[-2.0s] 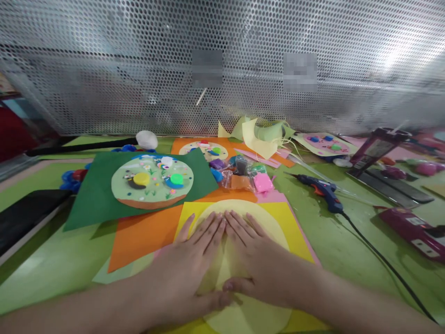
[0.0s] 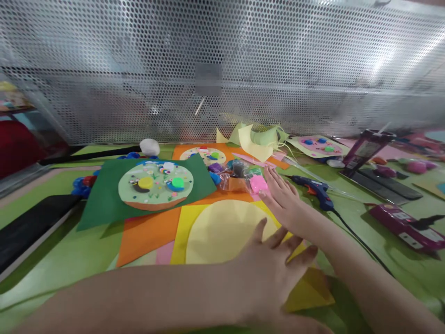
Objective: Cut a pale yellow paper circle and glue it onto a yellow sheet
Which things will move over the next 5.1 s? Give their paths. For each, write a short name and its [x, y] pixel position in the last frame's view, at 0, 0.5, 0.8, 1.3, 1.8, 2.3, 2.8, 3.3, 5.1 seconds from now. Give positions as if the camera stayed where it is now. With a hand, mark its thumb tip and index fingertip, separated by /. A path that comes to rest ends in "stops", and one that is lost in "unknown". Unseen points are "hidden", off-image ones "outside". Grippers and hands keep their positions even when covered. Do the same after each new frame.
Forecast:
left hand: outside/[314, 246] [236, 253]/[232, 210] [214, 222]/[213, 193] [195, 195]/[205, 192] [210, 212]/[211, 192] [227, 241]/[222, 197] [238, 271]/[233, 219] [230, 270]/[223, 216] unknown
right hand: [257, 187]/[263, 170] [232, 227]/[234, 194] [221, 251]/[226, 207] [211, 269]/[210, 220] [197, 259]/[197, 222] [211, 240]/[204, 208] [229, 221]/[230, 196] [225, 231]/[226, 205] [219, 257]/[215, 215]

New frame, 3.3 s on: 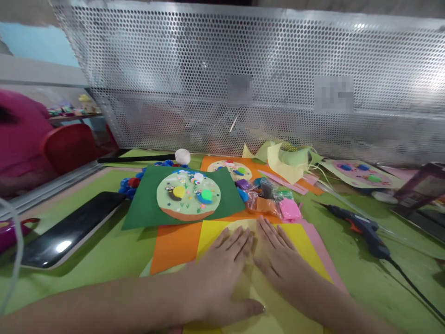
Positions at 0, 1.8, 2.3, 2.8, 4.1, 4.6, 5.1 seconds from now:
green sheet with decorated paper circle: [184, 195] [184, 195] [184, 195] [184, 195] [184, 195] [186, 197] [205, 187]
right hand: [255, 257]/[256, 226] [248, 286]/[245, 236] [232, 318]/[228, 245] [233, 266]/[221, 249] unknown

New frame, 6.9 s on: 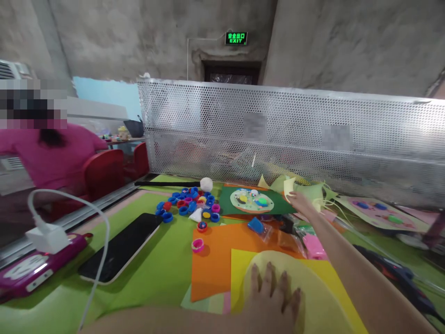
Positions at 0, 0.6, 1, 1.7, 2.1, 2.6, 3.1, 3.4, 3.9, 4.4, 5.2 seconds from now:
pink bottle cap: [198, 245] [198, 245] [198, 245] [198, 245] [198, 245] [198, 245] [207, 230] [240, 237] [273, 260] [273, 275] [274, 279]
left hand: [299, 319]/[299, 293] [299, 321]/[298, 293] [303, 319]/[300, 296] [292, 313]/[293, 290] [291, 314]/[295, 290] [269, 267]/[261, 262] [216, 232]/[210, 230] [237, 237]/[240, 238] [273, 269]/[270, 254] [283, 286]/[272, 276] [282, 284]/[276, 290]
right hand: [281, 194]/[282, 191] [266, 224]/[266, 218] [271, 231]/[273, 231] [270, 232]/[262, 220] [278, 277]/[265, 256] [272, 283]/[265, 255] [271, 284]/[265, 252] [274, 279]/[267, 247] [280, 261]/[279, 273] [286, 271]/[285, 285] [283, 275]/[286, 295]

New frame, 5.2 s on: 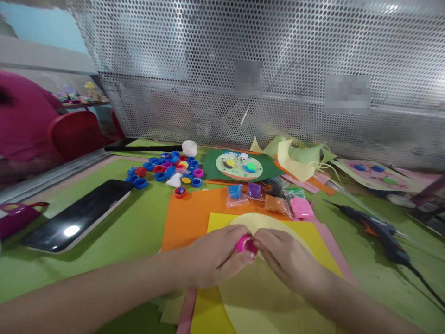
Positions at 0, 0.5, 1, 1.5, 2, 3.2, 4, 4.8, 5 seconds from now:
pink bottle cap: [247, 245] [251, 251] [257, 262] [262, 289] [260, 278] [263, 287] [244, 270] [249, 234] [245, 235]
left hand: [253, 251]/[247, 256] [262, 260]/[247, 258] [274, 278]/[257, 269] [288, 315]/[270, 273] [283, 303]/[260, 280] [266, 290]/[264, 310] [260, 236]/[240, 289] [263, 243]/[242, 249] [250, 230]/[238, 249]
right hand: [257, 241]/[259, 258] [260, 244]/[260, 259] [264, 262]/[268, 274] [267, 262]/[272, 283] [271, 262]/[273, 294] [277, 272]/[276, 313] [256, 268]/[284, 296] [254, 240]/[267, 259] [253, 241]/[265, 261]

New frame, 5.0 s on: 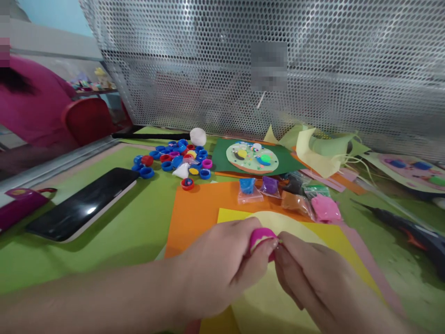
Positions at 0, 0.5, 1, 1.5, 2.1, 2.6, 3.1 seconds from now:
pink bottle cap: [263, 241] [264, 240] [279, 256] [274, 257] [273, 256] [273, 266] [269, 267]
left hand: [271, 237]/[255, 260] [276, 230]/[258, 266] [308, 287]/[266, 284] [266, 253]/[262, 284] [247, 259]/[248, 275] [254, 264]/[247, 281] [237, 260]/[240, 272]
right hand: [274, 249]/[290, 277] [275, 257]/[294, 280] [290, 254]/[301, 281] [286, 275]/[286, 281] [280, 268]/[290, 301] [284, 275]/[285, 291] [284, 270]/[284, 290]

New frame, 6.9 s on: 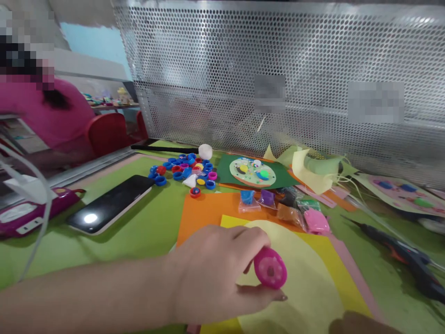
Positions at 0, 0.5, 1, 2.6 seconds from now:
pink bottle cap: [270, 268] [273, 281] [272, 278] hidden
left hand: [283, 298]/[262, 262] [277, 299]/[257, 282] [287, 305]/[254, 282] [211, 193]/[197, 181]

